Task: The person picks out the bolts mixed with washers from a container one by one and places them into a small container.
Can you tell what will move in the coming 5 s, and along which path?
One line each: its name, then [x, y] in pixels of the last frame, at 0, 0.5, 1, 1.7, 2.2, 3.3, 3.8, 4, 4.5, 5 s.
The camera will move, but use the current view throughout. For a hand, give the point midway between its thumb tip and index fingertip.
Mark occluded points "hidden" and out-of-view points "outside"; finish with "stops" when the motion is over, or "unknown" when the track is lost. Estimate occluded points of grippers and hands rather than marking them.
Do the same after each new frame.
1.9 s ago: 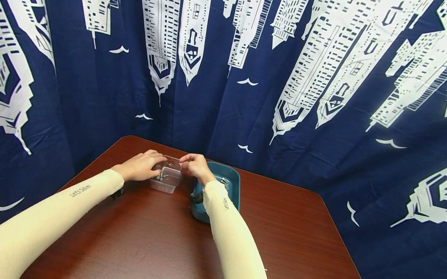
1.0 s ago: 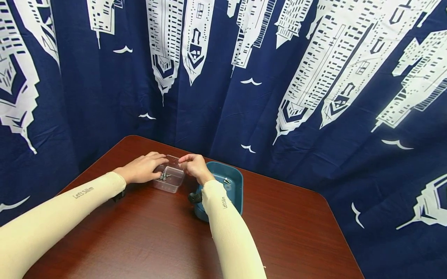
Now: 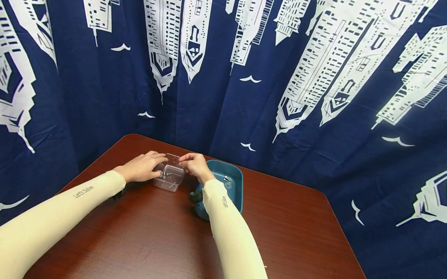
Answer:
left hand: [169, 166] [169, 166] [170, 165] [175, 165] [182, 164] [200, 168] [208, 173] [210, 173] stops
right hand: [184, 163] [188, 163] [193, 162] [202, 164] [210, 164] [222, 167] [225, 168] [225, 169] [225, 172] [227, 173]

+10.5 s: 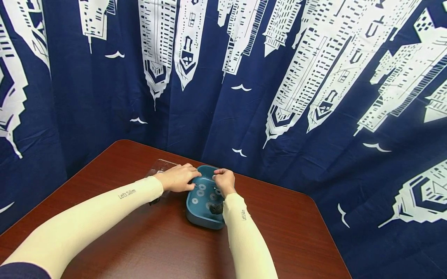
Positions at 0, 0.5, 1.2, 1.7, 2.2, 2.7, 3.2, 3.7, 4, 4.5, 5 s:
small silver bolt: [213, 177] [213, 175] [210, 171] [207, 170] [205, 168] [201, 167] [197, 167] [193, 166] [190, 165] [186, 165] [181, 165]
left hand: [203, 181] [203, 180] [200, 177] [196, 175] [190, 174] [186, 171] [180, 169] [173, 168] [170, 167] [164, 167] [161, 167]
right hand: [218, 175] [218, 173] [215, 169] [213, 167] [209, 166] [206, 164] [202, 163] [197, 163] [194, 162] [190, 162] [186, 162]

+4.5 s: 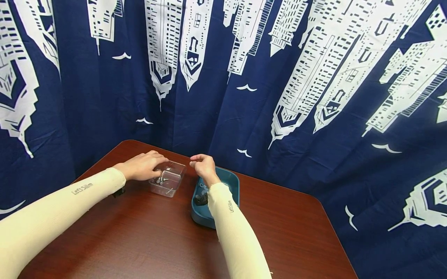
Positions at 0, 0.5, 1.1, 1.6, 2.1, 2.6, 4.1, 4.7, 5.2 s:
small silver bolt: [191, 165] [187, 165] [184, 164] [181, 165] [179, 167] [178, 169] [169, 186] stops
left hand: [170, 167] [167, 167] [164, 169] [164, 170] [164, 171] [165, 171] [166, 171] [174, 170] [181, 171]
right hand: [195, 162] [191, 162] [188, 162] [185, 164] [184, 166] [182, 167] [195, 166] [205, 168] [212, 169]

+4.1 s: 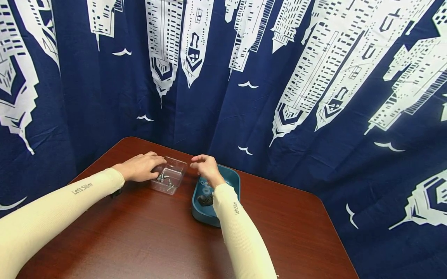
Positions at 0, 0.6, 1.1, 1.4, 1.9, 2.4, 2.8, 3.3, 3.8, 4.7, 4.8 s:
left hand: [167, 168] [175, 167] [182, 168] [186, 169] [195, 171] [205, 175] [207, 176] [209, 178] stops
right hand: [196, 163] [206, 165] [213, 167] [216, 168] [219, 170] [222, 172] [224, 172] [225, 175] [224, 177] [225, 183] [226, 183]

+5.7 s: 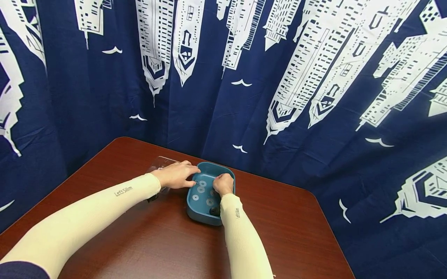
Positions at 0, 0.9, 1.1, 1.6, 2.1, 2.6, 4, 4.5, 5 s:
small silver bolt: hidden hidden hidden hidden [212, 179] [211, 178] [209, 173] [205, 169] [200, 166]
right hand: [221, 183] [222, 183] [221, 183] [218, 183] [217, 181] [216, 179] [214, 171] [210, 166] [204, 162]

